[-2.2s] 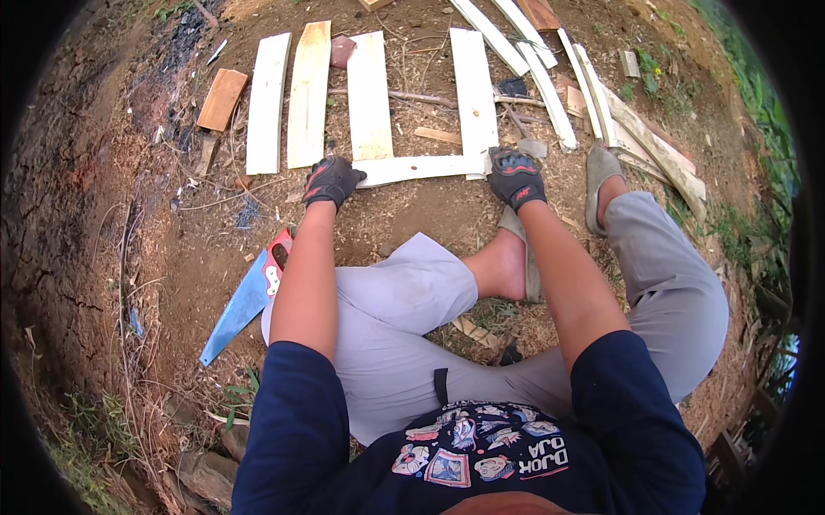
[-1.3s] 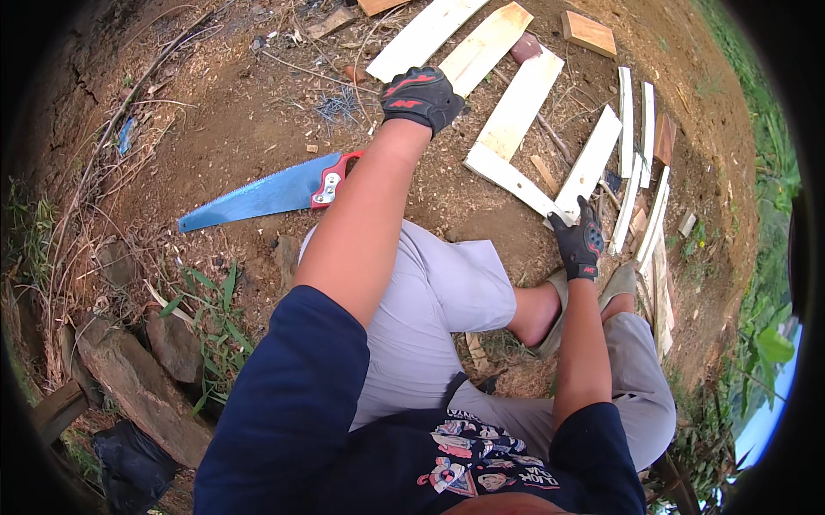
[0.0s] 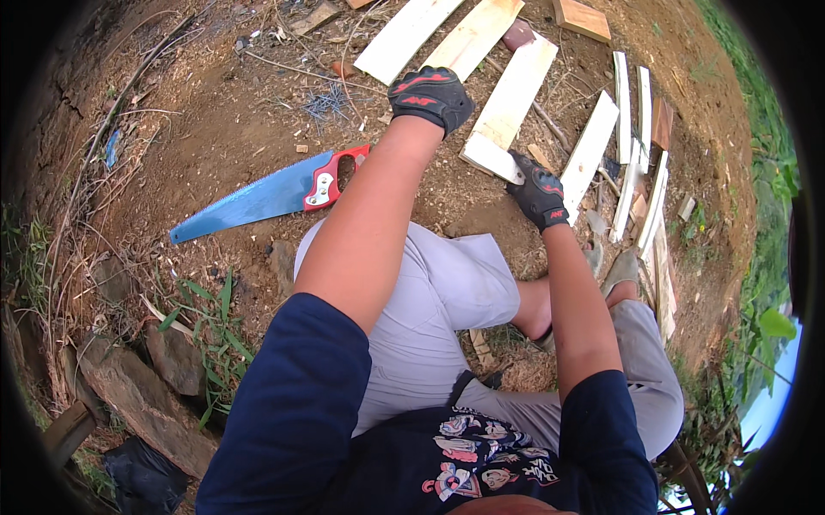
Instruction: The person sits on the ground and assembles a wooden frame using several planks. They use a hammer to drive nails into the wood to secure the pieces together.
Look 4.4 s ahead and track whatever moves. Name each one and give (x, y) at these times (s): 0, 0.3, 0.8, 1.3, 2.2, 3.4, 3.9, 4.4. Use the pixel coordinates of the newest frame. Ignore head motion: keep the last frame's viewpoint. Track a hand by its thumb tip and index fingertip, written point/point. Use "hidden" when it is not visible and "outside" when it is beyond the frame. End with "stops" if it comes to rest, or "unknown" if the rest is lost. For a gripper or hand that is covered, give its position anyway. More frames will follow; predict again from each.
left hand: (470, 100)/(439, 87) (472, 102)/(439, 89) (475, 109)/(440, 99) (476, 117)/(440, 108) (474, 126)/(436, 114) stops

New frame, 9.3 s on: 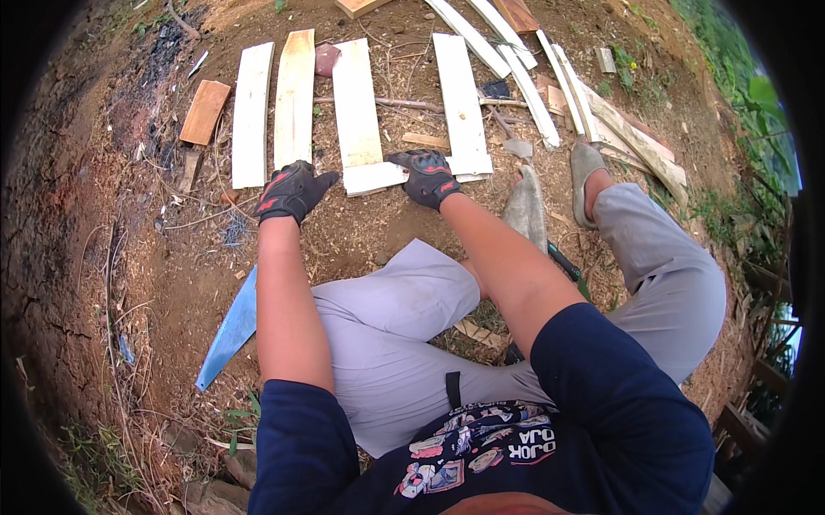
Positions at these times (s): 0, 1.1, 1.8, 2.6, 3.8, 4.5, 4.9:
pale wooden slat with a dark knot: (405, 171) (404, 171) (398, 108) (407, 106) stops
left hand: (335, 177)/(306, 177) (336, 178)/(305, 171) (334, 181)/(304, 179) (334, 181)/(305, 177) (338, 180)/(309, 177) (339, 178)/(311, 177) (353, 187)/(326, 183)
right hand: (412, 175)/(388, 160) (410, 175)/(387, 159) (401, 112)/(385, 100) (418, 110)/(402, 94) (501, 117)/(494, 97) (530, 145)/(525, 140) (442, 110)/(434, 90)

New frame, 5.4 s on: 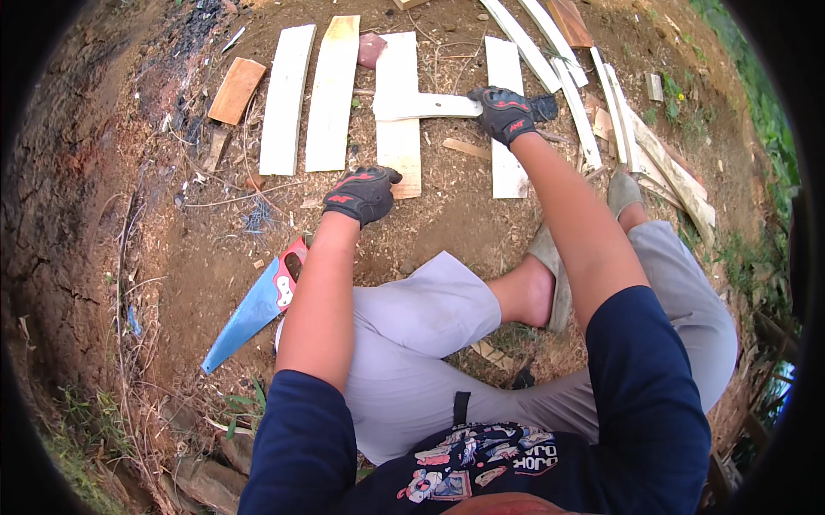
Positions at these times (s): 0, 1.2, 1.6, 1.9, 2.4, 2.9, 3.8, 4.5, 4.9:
left hand: (379, 195)/(395, 180) (391, 197)/(389, 176) (393, 197)/(389, 176) stops
right hand: (483, 108)/(472, 99) (477, 104)/(470, 101) (477, 108)/(470, 102) (479, 111)/(469, 99) (478, 112)/(469, 99) (480, 112)/(470, 98) (482, 109)/(470, 99) (613, 149)/(628, 145) (633, 148)/(632, 146)

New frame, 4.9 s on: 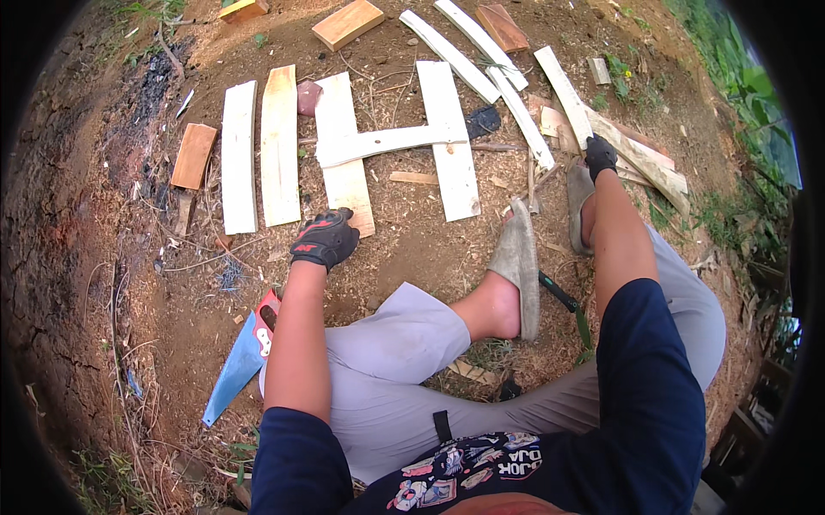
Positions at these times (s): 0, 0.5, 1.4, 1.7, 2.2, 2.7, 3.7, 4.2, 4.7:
plain pale wooden slat: (569, 99) (455, 101) (406, 191) (405, 197) stops
left hand: (353, 231)/(345, 215) (311, 199)/(310, 191) (328, 207)/(329, 200) (327, 211)/(324, 215) (328, 227)/(323, 229) (323, 220)/(319, 234) (324, 213)/(320, 218) stops
right hand: (586, 137)/(586, 135) (530, 157)/(521, 145) (487, 204)/(489, 172) (485, 200)/(484, 174) (488, 205)/(486, 183) (485, 205)/(482, 183) (484, 194)/(493, 181) stops

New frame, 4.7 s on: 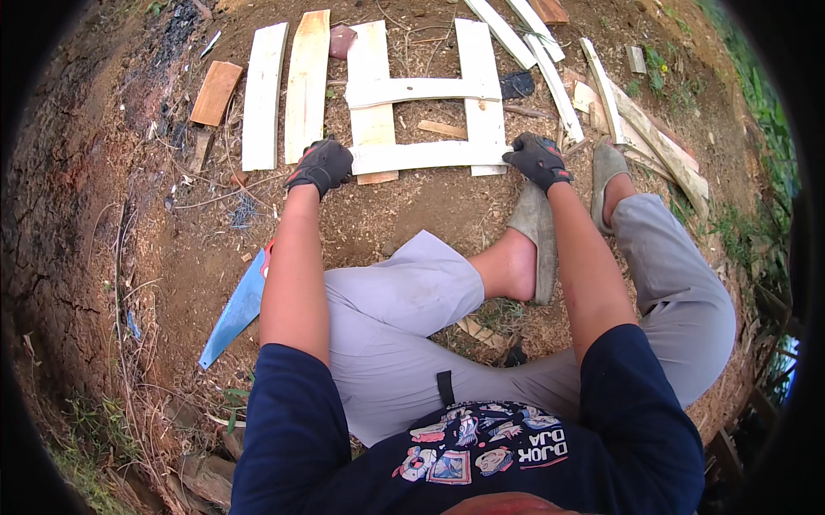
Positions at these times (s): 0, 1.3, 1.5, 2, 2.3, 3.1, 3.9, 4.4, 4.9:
left hand: (343, 162)/(343, 167) (340, 152)/(342, 167) (342, 152)/(344, 169) (350, 159)/(346, 165) (355, 162)/(344, 157) (357, 164)/(346, 167) stops
right hand: (508, 158)/(520, 149) (496, 156)/(513, 143) (495, 158)/(511, 141) (499, 159)/(515, 142) (502, 157)/(514, 142) (504, 157)/(513, 144) (503, 149)/(518, 138) (452, 124)/(505, 106) (459, 124)/(504, 110)

